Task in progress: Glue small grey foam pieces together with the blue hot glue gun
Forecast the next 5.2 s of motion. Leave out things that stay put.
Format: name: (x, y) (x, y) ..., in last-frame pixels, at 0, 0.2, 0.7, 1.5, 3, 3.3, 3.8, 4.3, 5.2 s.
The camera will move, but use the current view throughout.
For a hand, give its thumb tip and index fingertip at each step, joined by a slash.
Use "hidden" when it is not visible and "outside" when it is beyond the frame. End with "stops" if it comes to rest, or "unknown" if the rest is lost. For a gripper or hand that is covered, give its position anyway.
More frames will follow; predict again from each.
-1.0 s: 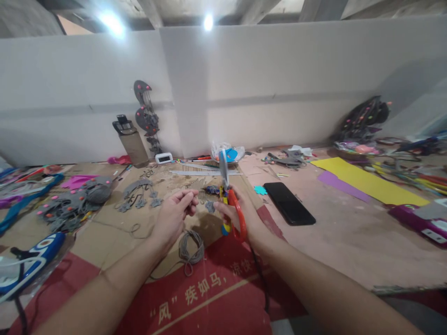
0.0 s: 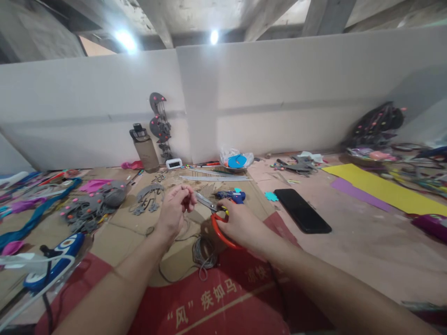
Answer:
scissors with red and yellow handles: (215, 210) (212, 207) (255, 180) (258, 206) (264, 201) stops
small round grey foam piece: hidden hidden (228, 238) (224, 231) (217, 200) (217, 202) (219, 210) (216, 210) (215, 204)
left hand: (191, 190)/(193, 193) (190, 186)/(193, 188) (208, 198)/(206, 202) (223, 231)/(227, 230) (216, 203)/(214, 200) (218, 205)/(215, 201) (220, 210)/(215, 205) (219, 213)/(215, 204) (214, 204)/(215, 203)
right hand: (218, 218)/(216, 209) (212, 213)/(211, 206) (254, 184)/(256, 174) (245, 189)/(246, 187) (222, 203)/(220, 200) (221, 206)/(217, 207) (223, 206)/(221, 208) (218, 212)/(217, 215) (221, 203)/(219, 202)

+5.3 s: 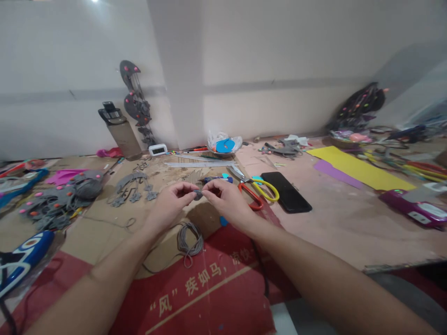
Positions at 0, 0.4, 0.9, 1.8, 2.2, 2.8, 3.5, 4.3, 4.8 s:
scissors with red and yellow handles: (249, 185) (249, 185) (246, 186) (205, 189) (206, 192) stops
small round grey foam piece: (198, 195) (197, 192) (187, 184) (171, 176) (174, 180) stops
left hand: (199, 192)/(200, 190) (202, 194)/(199, 194) (192, 185)/(189, 186) (175, 178)/(172, 179) (179, 184)/(174, 184) (182, 187)/(178, 184) (181, 182)/(177, 180) (189, 188)/(187, 183) (189, 187)/(188, 182)
right hand: (205, 190)/(205, 193) (211, 182)/(212, 189) (251, 195)/(252, 194) (206, 199)/(199, 180) (206, 202)/(205, 185) stops

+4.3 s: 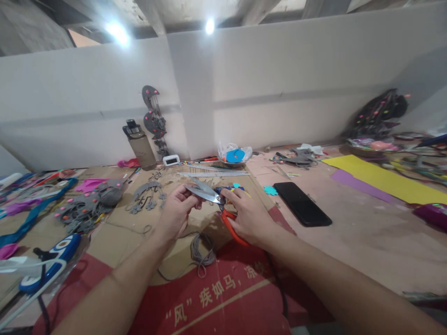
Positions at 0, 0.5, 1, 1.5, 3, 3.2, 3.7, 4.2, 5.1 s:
scissors with red and yellow handles: (220, 200) (220, 200) (220, 201) (222, 198) (251, 186) (251, 191) (262, 203) (253, 197) (226, 197)
small round grey foam piece: (190, 190) (189, 189) (190, 188) (194, 190) (191, 182) (193, 184) (202, 186) (198, 186) (191, 184)
left hand: (202, 197)/(200, 192) (202, 196)/(201, 191) (202, 196)/(201, 191) (200, 194)/(197, 192) (195, 188)/(193, 176) (197, 188)/(195, 176) (205, 193)/(203, 177) (201, 192)/(200, 178) (195, 189)/(195, 175)
right hand: (220, 212)/(218, 194) (219, 211)/(219, 195) (219, 212)/(218, 195) (221, 209)/(220, 192) (253, 190)/(256, 186) (254, 195)/(257, 190) (244, 182)/(240, 180) (254, 202)/(258, 192) (234, 203)/(224, 186)

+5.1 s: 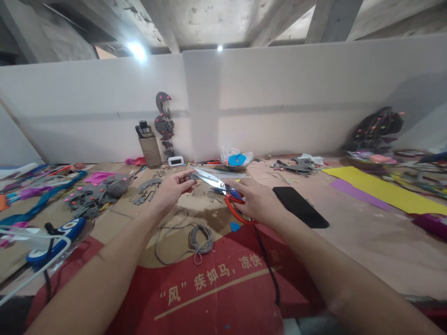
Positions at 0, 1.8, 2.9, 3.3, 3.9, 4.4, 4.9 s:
left hand: (197, 180)/(198, 170) (193, 179)/(195, 168) (195, 180)/(193, 180) stops

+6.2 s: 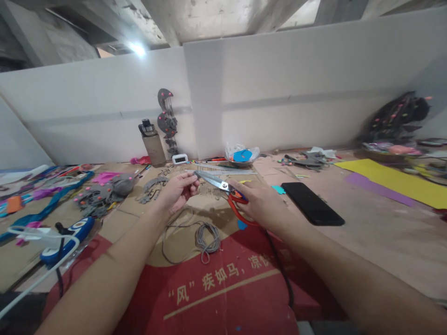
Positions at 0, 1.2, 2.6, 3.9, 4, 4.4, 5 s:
left hand: (199, 178)/(197, 179) (200, 177)/(198, 170) (193, 173)/(189, 173) (190, 171)/(190, 168) (189, 171)/(190, 167) (191, 171)/(192, 170) (195, 172)/(196, 168)

